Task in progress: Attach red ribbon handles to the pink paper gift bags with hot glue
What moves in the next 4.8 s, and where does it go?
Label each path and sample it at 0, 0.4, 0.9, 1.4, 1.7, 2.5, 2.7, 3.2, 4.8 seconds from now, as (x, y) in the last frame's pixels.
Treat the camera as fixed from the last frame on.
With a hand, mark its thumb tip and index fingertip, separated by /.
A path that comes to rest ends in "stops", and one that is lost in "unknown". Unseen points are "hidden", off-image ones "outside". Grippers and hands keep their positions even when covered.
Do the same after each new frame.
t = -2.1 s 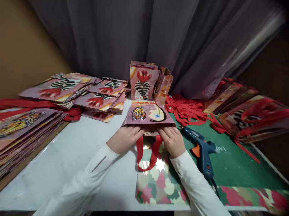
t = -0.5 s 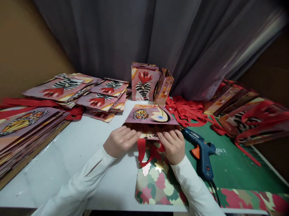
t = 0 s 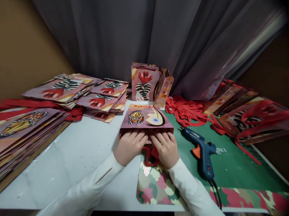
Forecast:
left hand: (144, 140)/(146, 138) (139, 142)/(152, 126) (139, 144)/(150, 128) (139, 134)/(141, 133) (138, 135)/(140, 134) (141, 138)/(146, 133) (141, 135)/(144, 133) (141, 142)/(150, 129) unknown
right hand: (154, 140)/(150, 136) (151, 140)/(148, 133) (151, 140)/(148, 129) (161, 137)/(157, 133) (164, 136)/(160, 134) (163, 139)/(159, 135) (159, 140)/(155, 134) (151, 139)/(147, 133) (152, 137)/(147, 125)

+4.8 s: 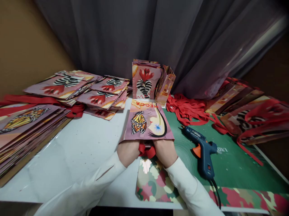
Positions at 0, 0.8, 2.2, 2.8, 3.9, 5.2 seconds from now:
pink paper gift bag: (147, 122) (150, 120) (150, 119) (151, 120) (151, 117) (147, 120)
right hand: (152, 135)/(147, 123) (154, 140)/(151, 137) (157, 140)/(152, 132) (153, 143)/(151, 138) (164, 137)/(159, 132) (165, 138)/(159, 133)

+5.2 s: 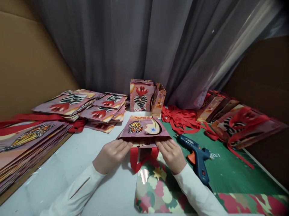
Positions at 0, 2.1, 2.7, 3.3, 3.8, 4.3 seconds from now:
left hand: (127, 145)/(132, 144) (147, 146)/(151, 140) (146, 145)/(149, 136) (145, 146)/(147, 137) (144, 145)/(146, 135) (136, 147)/(144, 139)
right hand: (160, 145)/(155, 141) (156, 159)/(149, 146) (151, 145)/(149, 143) (155, 144)/(153, 141) unknown

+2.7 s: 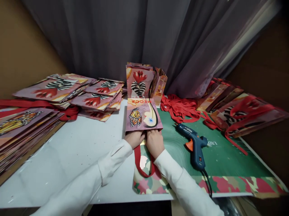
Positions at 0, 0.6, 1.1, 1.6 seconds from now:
left hand: (144, 134)/(147, 126) (142, 135)/(145, 127) (142, 135)/(144, 124) (134, 136)/(142, 128)

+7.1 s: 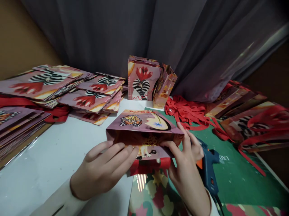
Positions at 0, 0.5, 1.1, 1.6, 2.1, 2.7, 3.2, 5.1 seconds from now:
pink paper gift bag: (144, 131) (145, 131) (138, 128) (160, 129) (157, 140) (143, 131) (145, 131) hidden
left hand: (122, 159)/(137, 152) (120, 154)/(134, 149) (119, 145)/(135, 141) (153, 151)/(159, 137) (141, 134)/(141, 135) (142, 116)/(143, 114) (145, 116)/(145, 111) unknown
right hand: (174, 159)/(161, 144) (168, 154)/(161, 147) (162, 156)/(151, 146) (149, 170)/(155, 149) (186, 123)/(180, 126) unknown

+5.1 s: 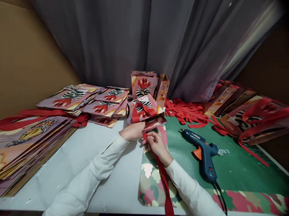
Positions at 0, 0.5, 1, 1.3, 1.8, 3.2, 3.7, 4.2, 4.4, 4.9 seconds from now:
red ribbon strip: (162, 171) (162, 172) (162, 172) (162, 177) (158, 181) (159, 173) (163, 172) (210, 167) (159, 158) (158, 162)
right hand: (145, 136)/(146, 137) (146, 136)/(146, 137) (145, 135)/(146, 135) (148, 133)/(148, 136) (151, 133)/(149, 134) (146, 131)/(145, 137) (169, 194)/(168, 205) (246, 187)/(239, 181) (167, 135)/(170, 139) (155, 134)/(157, 139)

